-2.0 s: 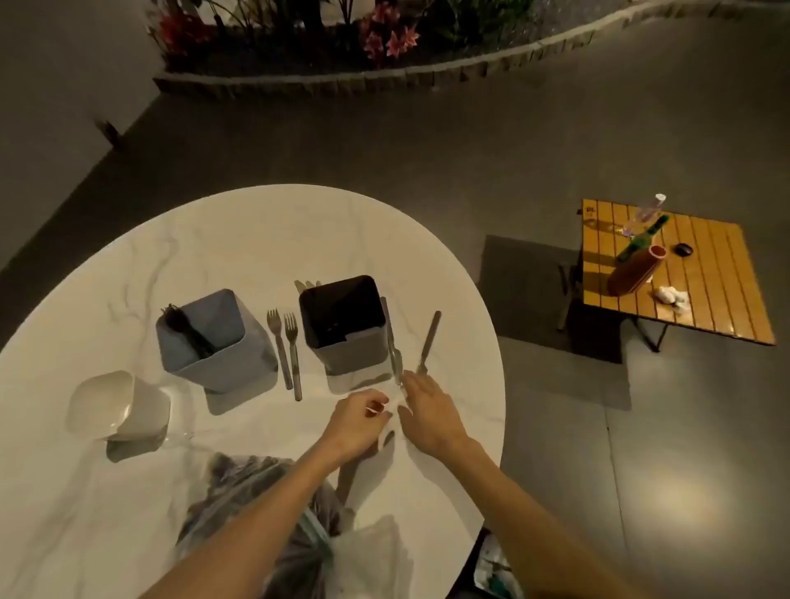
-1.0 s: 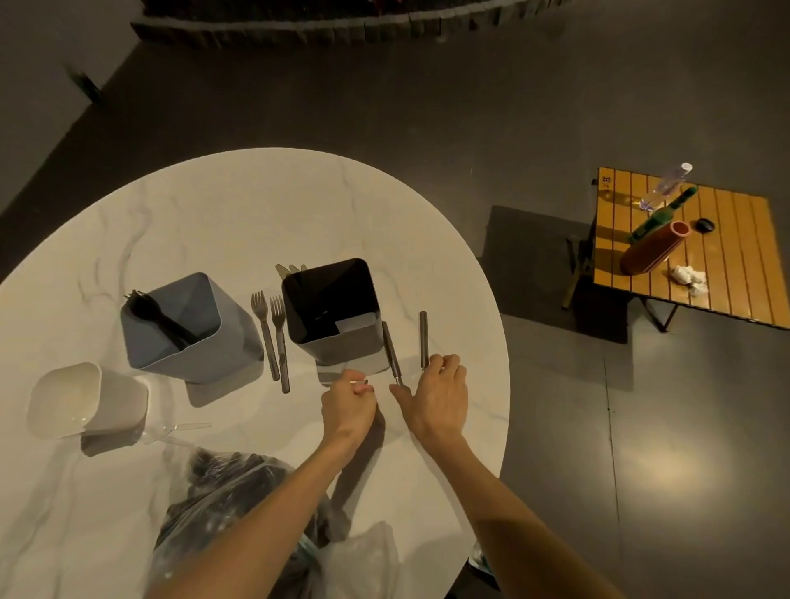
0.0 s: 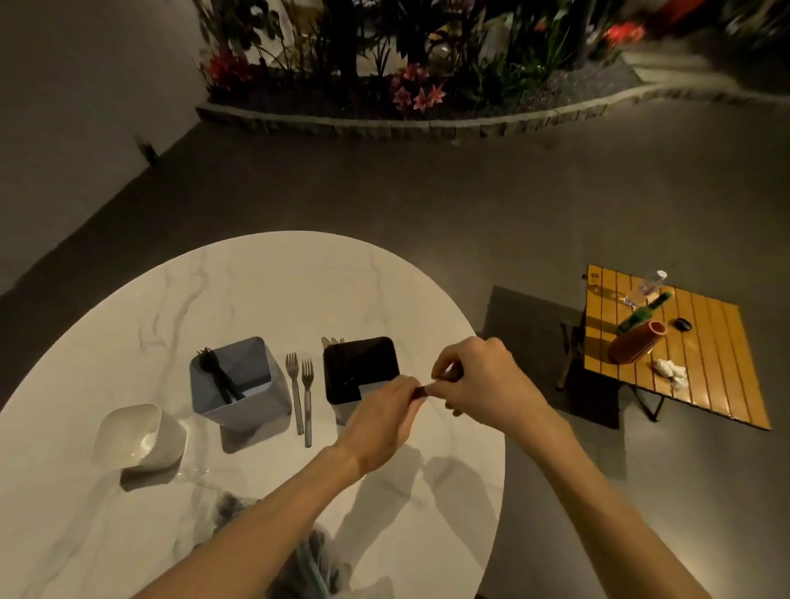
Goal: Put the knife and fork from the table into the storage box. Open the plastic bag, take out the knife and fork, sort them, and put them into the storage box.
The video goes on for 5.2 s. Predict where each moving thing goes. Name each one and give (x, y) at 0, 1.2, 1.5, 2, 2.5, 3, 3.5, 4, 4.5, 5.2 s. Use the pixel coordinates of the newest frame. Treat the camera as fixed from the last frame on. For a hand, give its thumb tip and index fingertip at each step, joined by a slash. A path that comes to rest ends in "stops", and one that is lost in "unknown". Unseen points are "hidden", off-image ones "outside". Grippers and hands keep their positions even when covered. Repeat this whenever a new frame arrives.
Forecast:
pair of dark plastic forks: (302, 398) (302, 398) (300, 388) (300, 405) (303, 405) (298, 397) (222, 338) (215, 376) stops
small clear plastic utensil: (206, 469) (206, 469) (206, 469) (206, 469) (206, 469) (206, 469) (206, 469) (206, 469) (206, 469) (177, 488)
left hand: (425, 397)/(426, 395) (315, 422)/(300, 427) (311, 412)/(296, 423) (305, 433)/(303, 444) (306, 440)/(297, 446) (305, 440)/(302, 446) (219, 398)/(216, 384) (171, 484)/(177, 482) (170, 512)/(180, 512) (141, 536)/(156, 529)
right hand: (424, 381)/(432, 375) (345, 370)/(357, 360) (314, 396)/(315, 385) (315, 396)/(314, 393) (316, 403)/(314, 405) (299, 404)/(320, 400) (194, 338)/(204, 338) (211, 372)/(218, 374) (167, 470)/(175, 448) (178, 488)/(189, 480)

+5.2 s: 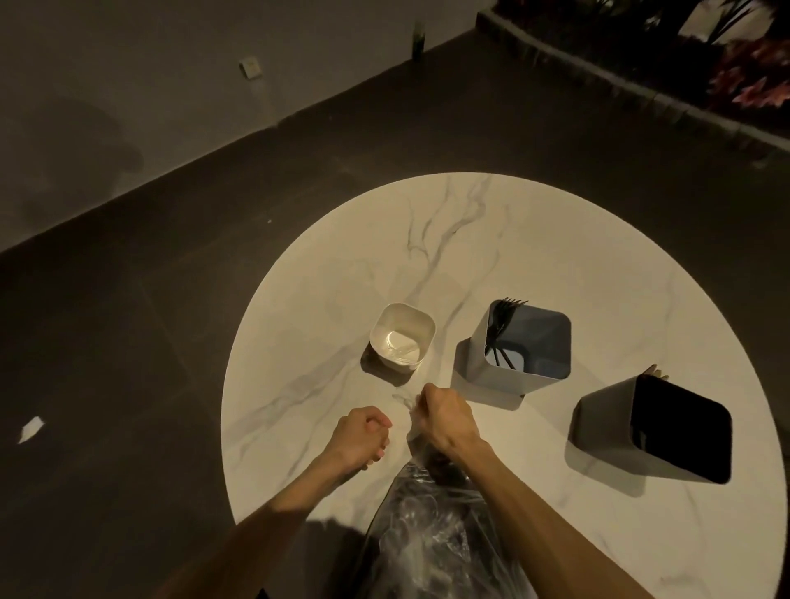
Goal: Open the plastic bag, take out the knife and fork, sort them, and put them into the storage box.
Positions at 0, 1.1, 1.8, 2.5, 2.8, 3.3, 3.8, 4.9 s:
small clear plastic utensil: (406, 400) (389, 333) hidden hidden hidden hidden hidden hidden
clear plastic bag of cutlery: (438, 541) (438, 541) (438, 541) (438, 541) (438, 541) (441, 534) (441, 554) (440, 562)
teal bag clip: (540, 588) (540, 588) (540, 588) (540, 588) (540, 579) (535, 546) (525, 598) outside
left hand: (378, 427)/(390, 430) (375, 325)/(377, 326) (384, 386)/(392, 373) outside/(535, 580) (549, 591)/(548, 550) (535, 544)/(531, 525) (523, 546)/(515, 564) (529, 580)/(517, 572)
right hand: (413, 404)/(420, 402) (392, 332)/(399, 330) (437, 377)/(435, 361) (548, 570)/(558, 535) (533, 556)/(545, 558) (536, 519)/(528, 508) (516, 584)/(520, 561) outside/(533, 595)

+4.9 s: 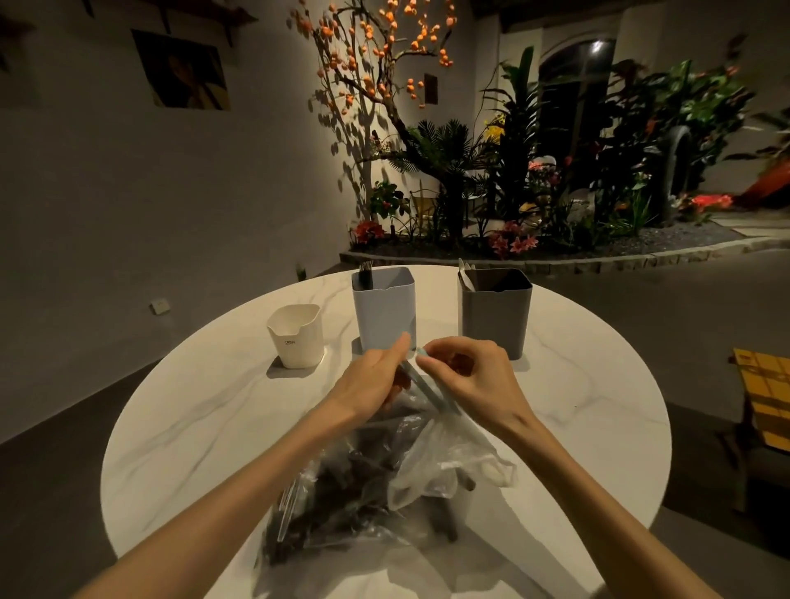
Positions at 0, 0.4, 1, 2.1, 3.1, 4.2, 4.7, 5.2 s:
clear plastic bag of cutlery: (377, 475) (379, 467) (389, 459) (394, 458) (390, 454) (384, 470) (378, 479) (380, 469)
teal bag clip: (427, 389) (456, 415) (542, 403) (497, 403) (529, 429) stops
left hand: (406, 333)/(411, 366) (420, 379)/(423, 387) (467, 363)/(461, 365) (448, 360)/(447, 360) (427, 346)/(416, 328) (430, 364)/(416, 365) (419, 416)/(434, 351) (406, 482)/(383, 374)
right hand: (419, 354)/(419, 352) (473, 313)/(468, 313) (536, 291)/(524, 298) (478, 338)/(476, 342) (467, 328)/(456, 334) (435, 412)/(421, 397) (434, 432)/(412, 430) (428, 502)/(425, 386)

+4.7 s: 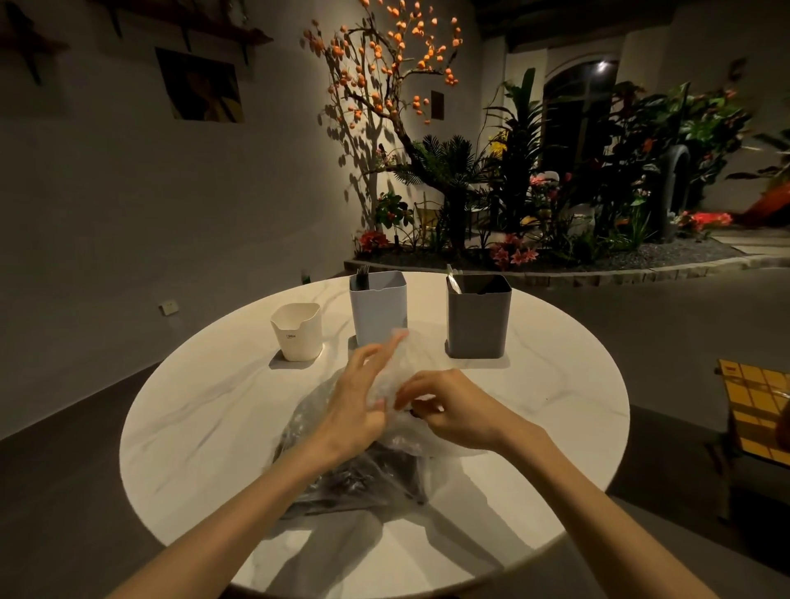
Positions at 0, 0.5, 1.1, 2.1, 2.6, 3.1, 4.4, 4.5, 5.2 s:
clear plastic bag of cutlery: (364, 455) (367, 449) (337, 436) (332, 441) (331, 434) (367, 424) stops
bundle of dark plastic knives: hidden hidden hidden (357, 405) (364, 386) (426, 353) (452, 299) (462, 264) (479, 232)
left hand: (398, 395)/(412, 339) (386, 454)/(372, 362) (355, 386)/(338, 329) (331, 390)/(328, 343) (332, 355)/(337, 333) (419, 376)/(427, 345) (454, 295)/(469, 297) (471, 275)/(479, 272) (454, 226)/(457, 221)
right hand: (411, 410)/(393, 408) (405, 472)/(408, 374) (379, 412)/(386, 373) (344, 425)/(337, 394) (374, 388)/(354, 377) (447, 339)/(443, 352) (439, 252)/(441, 258) (451, 216)/(453, 224) (471, 212)/(469, 209)

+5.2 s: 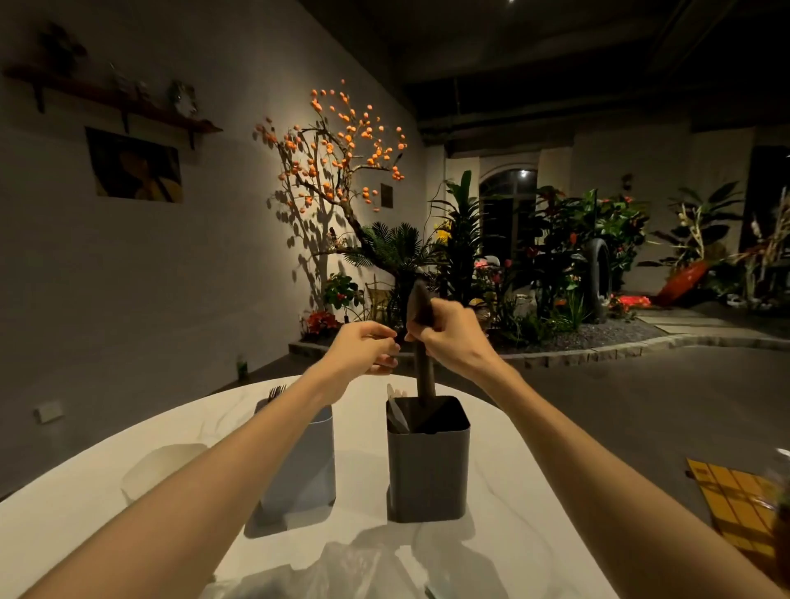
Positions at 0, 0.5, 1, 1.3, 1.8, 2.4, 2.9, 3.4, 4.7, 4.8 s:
clear plastic bag of cutlery: (333, 578) (333, 578) (333, 578) (333, 578) outside outside outside stops
bundle of dark plastic knives: (423, 352) (410, 398) (396, 412) stops
bunch of dark cutlery, mostly forks: hidden hidden hidden hidden hidden outside outside outside (216, 504) (213, 506)
left hand: (392, 343)/(396, 335) (383, 411)/(390, 396) (374, 403)/(380, 396) (371, 424)/(374, 415) outside outside outside outside (232, 433)/(259, 454) (226, 446)/(256, 453)
right hand: (412, 326)/(410, 321) (398, 409)/(407, 402) (400, 397)/(405, 392) (389, 449)/(392, 435) outside outside outside outside (229, 537)/(242, 511) (234, 530)/(226, 539)

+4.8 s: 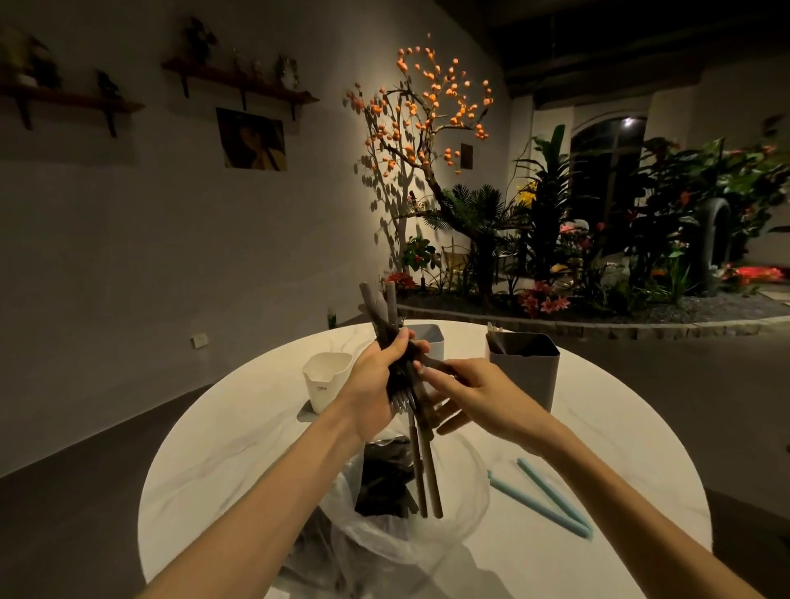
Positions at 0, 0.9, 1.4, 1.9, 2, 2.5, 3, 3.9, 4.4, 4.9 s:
bunch of dark cutlery, mostly forks: (400, 364) (371, 368) (353, 363) (364, 361) (362, 363) (380, 386) (386, 401) (373, 402) (374, 420) (376, 370)
single dark plastic knife: (434, 364) (415, 348) (449, 349) (453, 363) (454, 366) (457, 379) (473, 381) (484, 387) (481, 387) (501, 374)
single dark plastic fork: (427, 451) (424, 456) (408, 447) (429, 430) (430, 433) (477, 385) (478, 375) (482, 368) (473, 353) (497, 336)
pair of translucent plastic knives: hidden hidden hidden hidden hidden hidden (418, 409) (435, 413) (449, 413) (458, 402)
left hand: (408, 330)/(423, 337) (383, 340)/(394, 337) (363, 336)/(371, 333) (374, 331)/(385, 328) (374, 331)/(387, 330) (405, 364)/(426, 368) (413, 374)/(432, 363) (392, 376)/(418, 380) (402, 416)/(430, 404) (409, 386)/(425, 390)
right hand: (423, 371)/(414, 379) (437, 372)/(434, 358) (460, 325)/(452, 318) (391, 374)/(393, 390) (388, 382)/(394, 395) (444, 327)/(431, 340) (434, 336)/(433, 342) (450, 331)/(444, 349) (425, 341)/(425, 355) (456, 325)/(450, 334)

